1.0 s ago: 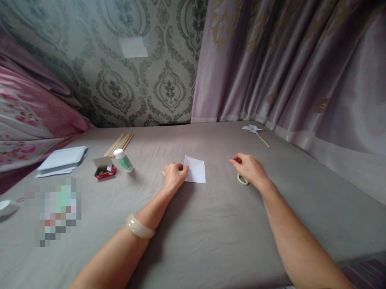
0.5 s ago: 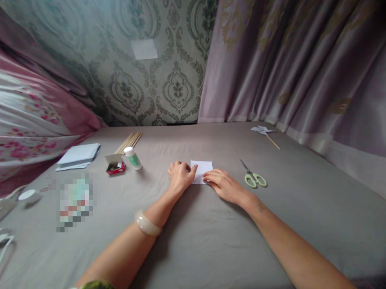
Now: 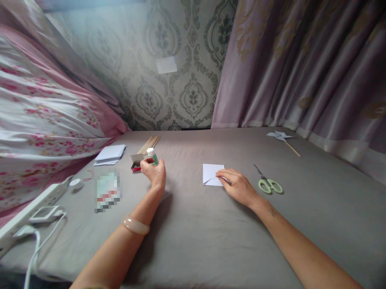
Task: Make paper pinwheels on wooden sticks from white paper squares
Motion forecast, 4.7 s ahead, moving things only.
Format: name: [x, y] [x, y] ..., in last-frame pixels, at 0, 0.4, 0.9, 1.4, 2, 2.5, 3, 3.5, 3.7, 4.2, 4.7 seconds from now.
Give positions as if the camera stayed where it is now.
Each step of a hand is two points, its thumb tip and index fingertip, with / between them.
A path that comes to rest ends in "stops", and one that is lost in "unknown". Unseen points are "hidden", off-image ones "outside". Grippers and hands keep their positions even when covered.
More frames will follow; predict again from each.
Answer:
green and white glue stick: [153, 157] [153, 157] [207, 158] [216, 164] [223, 161] [214, 164] [224, 155] [214, 163] [216, 160] [226, 154] [215, 163]
right hand: [220, 178]/[214, 178] [221, 177]/[215, 177] [219, 171]/[218, 162] [226, 165]/[223, 168] [222, 155]/[225, 149] [211, 161]/[212, 155] [223, 149]/[226, 145] [212, 160]/[212, 154] [213, 157]/[214, 152] [224, 148]/[227, 144] [212, 164]/[212, 155]

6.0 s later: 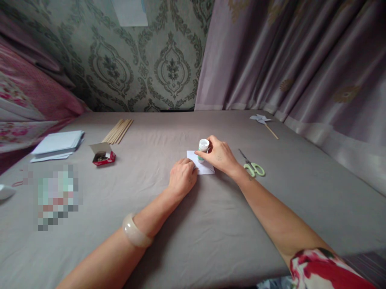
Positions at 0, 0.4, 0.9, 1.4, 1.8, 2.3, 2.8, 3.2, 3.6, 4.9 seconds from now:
green and white glue stick: [203, 150] [216, 141] [202, 150] [200, 151] [200, 151] [199, 153] [201, 151] [203, 150] [219, 139] hidden
right hand: [197, 152]/[204, 147] [211, 139]/[217, 137] [198, 152]/[199, 145] [197, 154]/[197, 146] [197, 154]/[198, 145] [197, 156]/[196, 148] [197, 155]/[197, 147] [200, 151]/[200, 144] [215, 132]/[219, 132] [206, 144]/[204, 149]

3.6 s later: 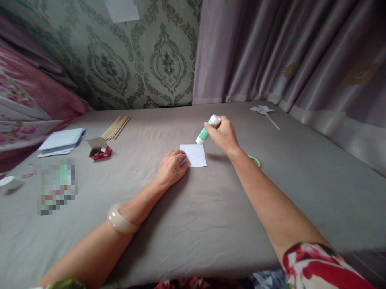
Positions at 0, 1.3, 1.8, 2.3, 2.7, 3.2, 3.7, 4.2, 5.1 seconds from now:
green and white glue stick: [207, 130] hidden hidden [112, 141] stops
right hand: [205, 124]/[210, 124] [195, 136]/[192, 141] [197, 145]/[198, 149] [202, 146]/[205, 150] [205, 147]/[205, 151] [205, 150]/[204, 152] [207, 152]/[204, 153] [198, 166]/[199, 158] [202, 162]/[201, 165]

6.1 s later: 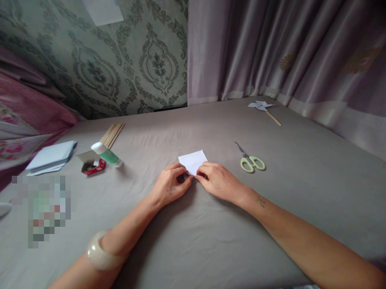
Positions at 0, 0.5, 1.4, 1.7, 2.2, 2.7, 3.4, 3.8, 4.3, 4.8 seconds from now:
left hand: [191, 177]/[191, 178] [188, 173]/[192, 174] [189, 174]/[195, 169] [189, 176]/[195, 171] [190, 176]/[196, 172] [189, 176]/[196, 172] [190, 176]/[195, 173] [189, 175]/[194, 172] [186, 172]/[190, 172] [191, 175]/[190, 175]
right hand: [197, 176]/[197, 180] [199, 171]/[197, 174] [201, 171]/[197, 167] [200, 171]/[196, 168] [200, 171]/[194, 167] [200, 172]/[194, 166] [200, 171]/[192, 168] [202, 169]/[193, 168] [200, 168]/[198, 174] [199, 166]/[199, 170]

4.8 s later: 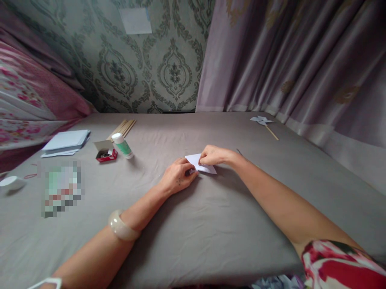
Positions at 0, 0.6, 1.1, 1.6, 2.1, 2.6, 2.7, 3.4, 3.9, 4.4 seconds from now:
left hand: [197, 172]/[195, 172] [193, 173]/[194, 173] [188, 172]/[190, 171] [183, 162]/[186, 165] [185, 163]/[188, 166] [184, 162]/[187, 166] [184, 162]/[187, 166] [194, 176]/[194, 180] stops
right hand: [205, 165]/[205, 169] [208, 160]/[213, 164] [219, 169]/[217, 167] [205, 177]/[203, 173] [202, 176]/[200, 175] [202, 174]/[200, 175] [202, 175]/[200, 177] [201, 178]/[199, 179] [203, 174]/[202, 178] [202, 169]/[200, 171]

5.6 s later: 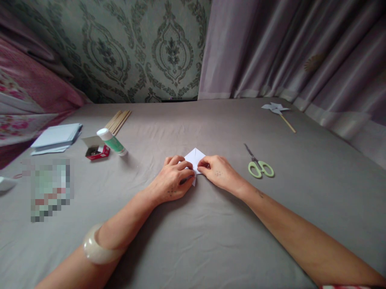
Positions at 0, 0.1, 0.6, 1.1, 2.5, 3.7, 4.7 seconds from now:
left hand: [194, 179]/[196, 179] [194, 179]/[196, 179] [194, 178]/[196, 179] [194, 178]/[195, 179] [199, 182]/[195, 177] [199, 182]/[196, 177] [191, 178]/[187, 179]
right hand: [200, 168]/[196, 170] [199, 167]/[196, 170] [199, 167]/[193, 169] [198, 167]/[193, 168] [201, 162]/[197, 166] [198, 163]/[195, 166] [215, 168]/[213, 169]

